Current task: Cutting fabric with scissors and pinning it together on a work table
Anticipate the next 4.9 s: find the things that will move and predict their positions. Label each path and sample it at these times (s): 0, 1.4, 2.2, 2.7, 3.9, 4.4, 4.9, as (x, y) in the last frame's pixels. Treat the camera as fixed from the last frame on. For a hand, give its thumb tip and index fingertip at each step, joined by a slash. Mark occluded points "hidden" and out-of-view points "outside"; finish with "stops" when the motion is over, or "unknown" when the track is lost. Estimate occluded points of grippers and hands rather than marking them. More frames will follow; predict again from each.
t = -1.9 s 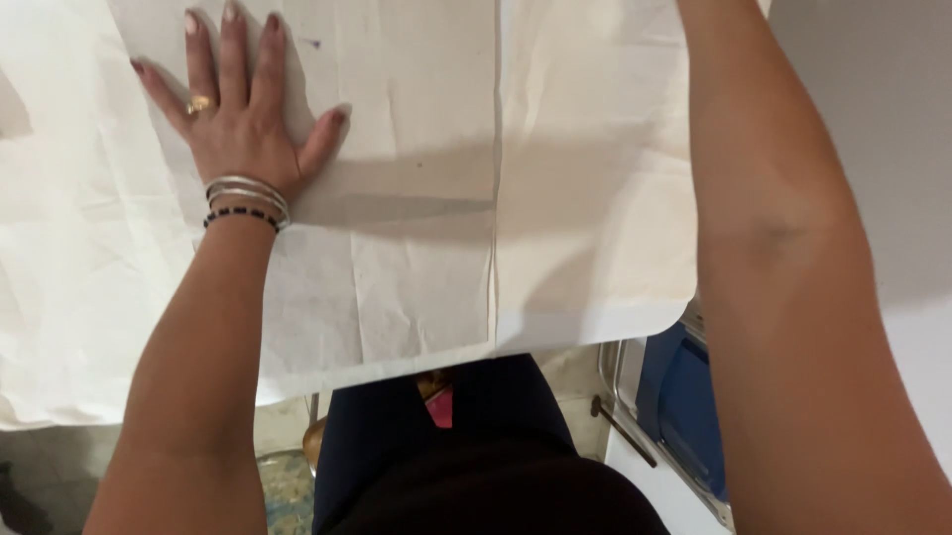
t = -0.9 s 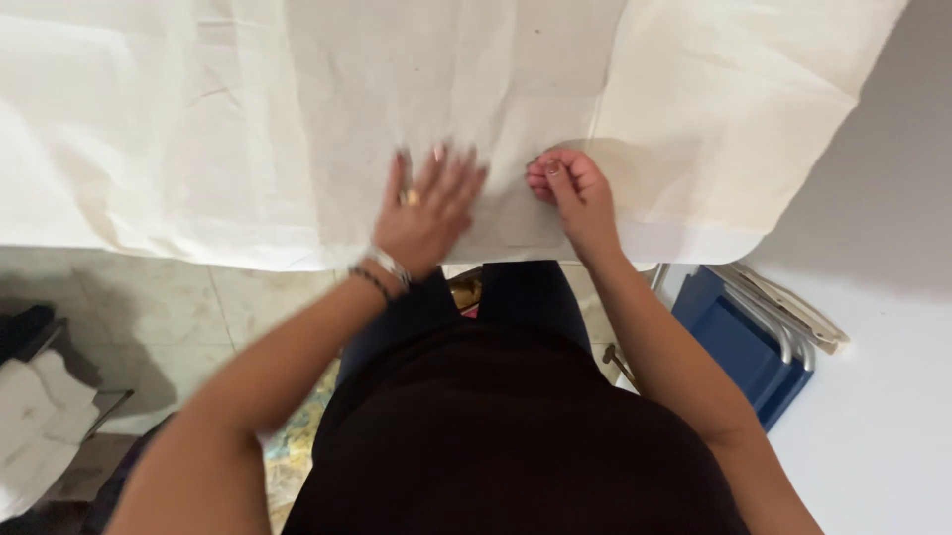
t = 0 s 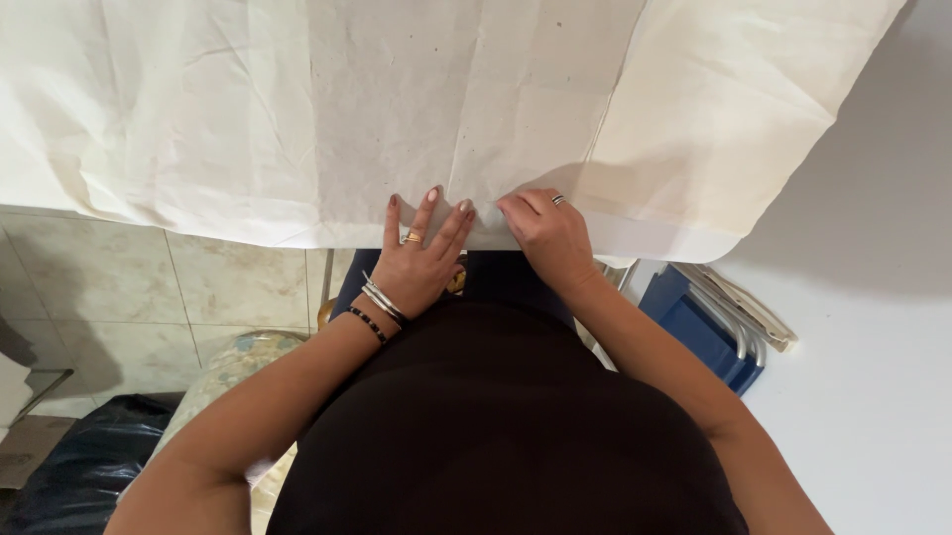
left hand: (460, 260)/(476, 213) (457, 260)/(476, 217) (476, 259)/(481, 213) (528, 266)/(511, 207) (491, 263)/(471, 210) (490, 263)/(472, 214) (489, 268)/(475, 225)
right hand: (506, 205)/(505, 206) (493, 206)/(501, 201) (738, 96)/(749, 91) unknown

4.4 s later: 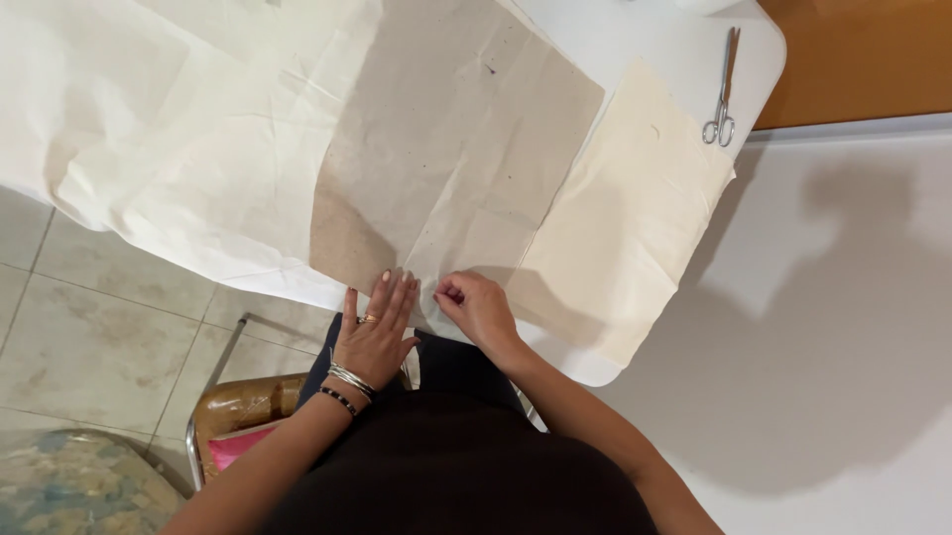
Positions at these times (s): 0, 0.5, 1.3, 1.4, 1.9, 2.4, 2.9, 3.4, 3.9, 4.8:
metal scissors: (724, 95) (724, 95) (724, 95) (724, 95) (724, 95) (724, 95) (723, 91) (725, 98) (635, 267) (535, 385)
large cream fabric sheet: (171, 126) (171, 126) (171, 126) (171, 126) (171, 126) (171, 126) (304, 293) (292, 301) (341, 321) (367, 342)
left hand: (417, 336)/(416, 283) (417, 339)/(416, 293) (418, 332)/(411, 287) (416, 332)/(412, 287) (424, 337)/(428, 292) (430, 365)/(451, 325) (462, 362)/(456, 365) (474, 346)/(461, 352) (478, 354)/(464, 349) (484, 367)/(479, 373)
right hand: (435, 300)/(437, 294) (437, 299)/(440, 293) (422, 290)/(423, 286) (420, 292)/(423, 284) (499, 301)/(503, 278) (688, 178)/(697, 166) (704, 126)/(726, 118) (717, 137)/(731, 127) (636, 323)/(632, 295) (562, 414)/(564, 399)

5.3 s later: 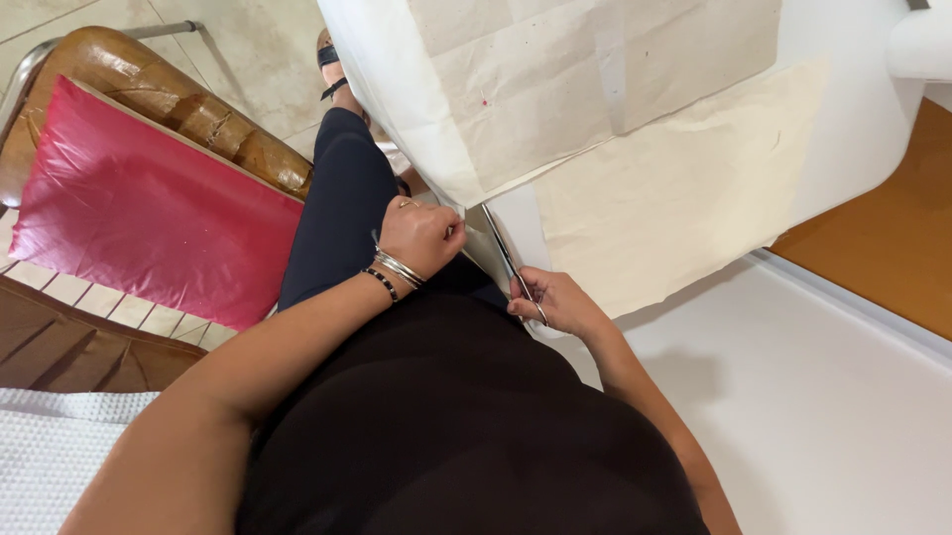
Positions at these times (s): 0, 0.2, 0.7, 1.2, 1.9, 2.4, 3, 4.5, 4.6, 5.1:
metal scissors: (510, 263) (509, 262) (506, 258) (502, 238) (502, 231) (554, 254) (800, 51) (827, 0) stops
brown paper pattern: (595, 52) (595, 52) (595, 52) (595, 52) (595, 52) (595, 52) (595, 52) outside outside outside
large cream fabric sheet: (387, 74) (386, 73) (386, 73) (384, 65) (379, 49) outside outside outside stops
left hand: (462, 227)/(452, 229) (462, 227)/(453, 228) (464, 225)/(452, 227) (464, 225)/(453, 228) (464, 222)/(451, 227) (467, 220)/(454, 221) (460, 197)/(456, 194) outside outside outside
right hand: (505, 308)/(511, 301) (505, 307)/(510, 301) (501, 304)/(509, 295) (493, 287)/(504, 279) (492, 281)/(503, 274) (541, 303)/(551, 288) (775, 116)/(793, 92) outside outside (900, 91)/(859, 120)

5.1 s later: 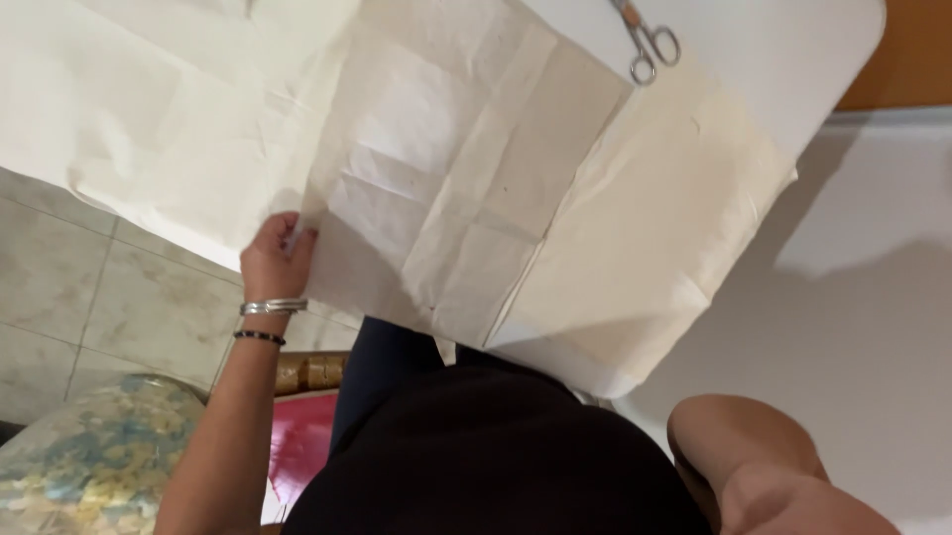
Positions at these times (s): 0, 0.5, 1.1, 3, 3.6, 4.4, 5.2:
brown paper pattern: (454, 163) (449, 170) (449, 166) (611, 240) (684, 175) stops
small cream fabric piece: (647, 230) (647, 230) (647, 230) (868, 223) (474, 188) (410, 271) (434, 202)
left hand: (312, 230)/(298, 220) (327, 232)/(304, 214) (322, 225)/(299, 209) (575, 256)/(580, 204) (347, 178)/(318, 154) (318, 282)/(303, 285) (243, 303)/(244, 285)
right hand: (579, 311)/(578, 328) (439, 315)/(442, 303) (488, 314)/(494, 306) outside (632, 258)/(632, 207) (499, 266)/(501, 266) (573, 254)/(567, 251)

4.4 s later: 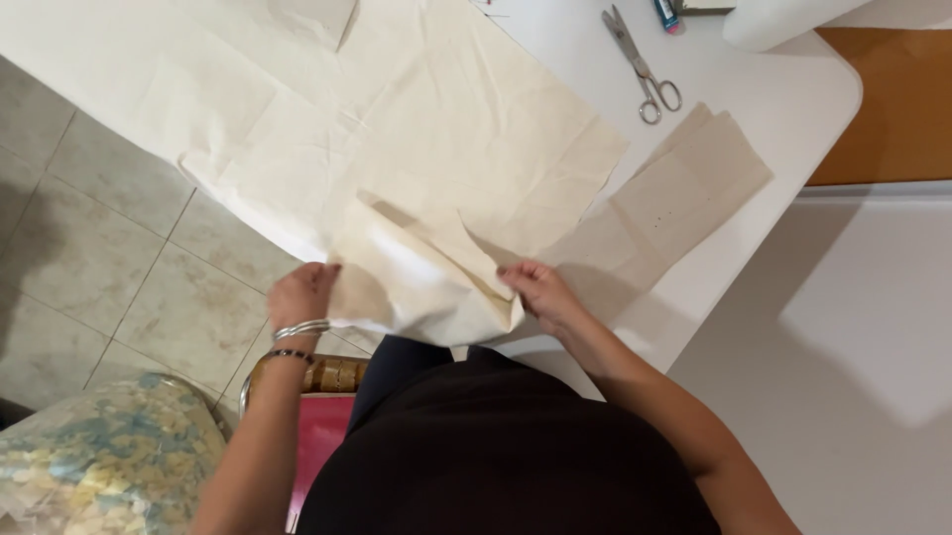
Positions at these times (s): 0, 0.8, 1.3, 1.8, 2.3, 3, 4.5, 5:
small cream fabric piece: (424, 275) (452, 210) (458, 217) (458, 217) (458, 217) (458, 217) (466, 213) (473, 198)
left hand: (342, 269)/(328, 273) (277, 270)/(281, 255) (332, 167)/(316, 124) (351, 146)/(328, 94) (344, 149)/(316, 97) (347, 145)/(318, 97) (388, 209)/(361, 184) (396, 170)/(389, 136)
right hand: (503, 269)/(505, 272) (570, 261)/(565, 260) (614, 161)/(632, 142) (621, 143)/(631, 144) (524, 20)/(523, 0) outside (541, 175)/(555, 154) (611, 189)/(619, 185)

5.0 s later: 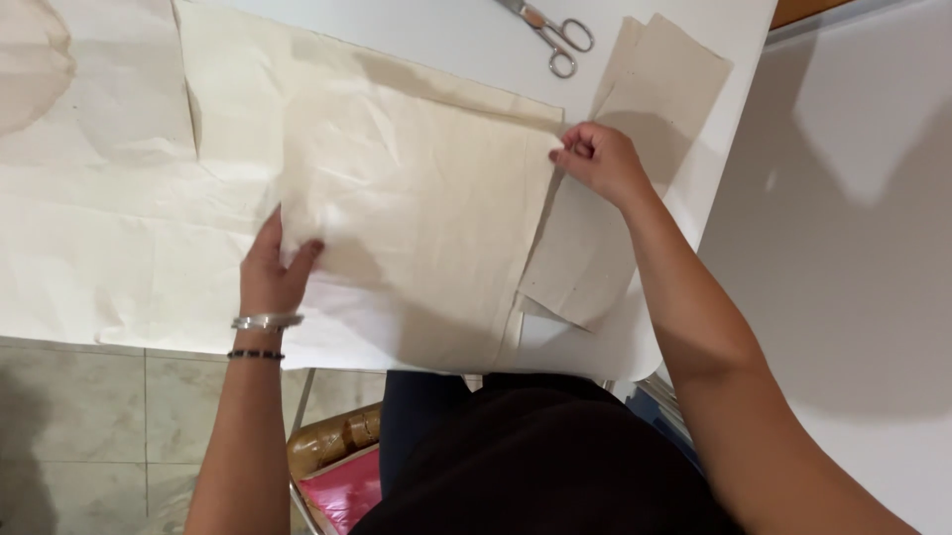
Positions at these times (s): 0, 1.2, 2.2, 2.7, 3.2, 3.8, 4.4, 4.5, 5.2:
small cream fabric piece: (416, 223) (420, 216) (416, 269) (428, 272) (443, 212) (440, 204) (432, 229) (433, 230) (424, 229)
large cream fabric sheet: (149, 238) (149, 238) (149, 238) (149, 238) (149, 238) (339, 358) (216, 314) stops
left hand: (322, 242)/(296, 208) (333, 219)/(290, 242) (326, 301)/(296, 307) (332, 302)/(297, 315) (324, 349)/(310, 344) (491, 368)/(468, 344) (369, 371)/(347, 371) (339, 363)/(304, 367) (329, 350)/(319, 345)
right hand: (555, 160)/(563, 151) (560, 115)/(566, 126) (518, 347)/(514, 343) (517, 341)/(511, 345) (520, 351)/(521, 329) (524, 344)/(530, 316) (499, 300)/(508, 287) (492, 241)/(497, 227) (431, 82)/(437, 65)

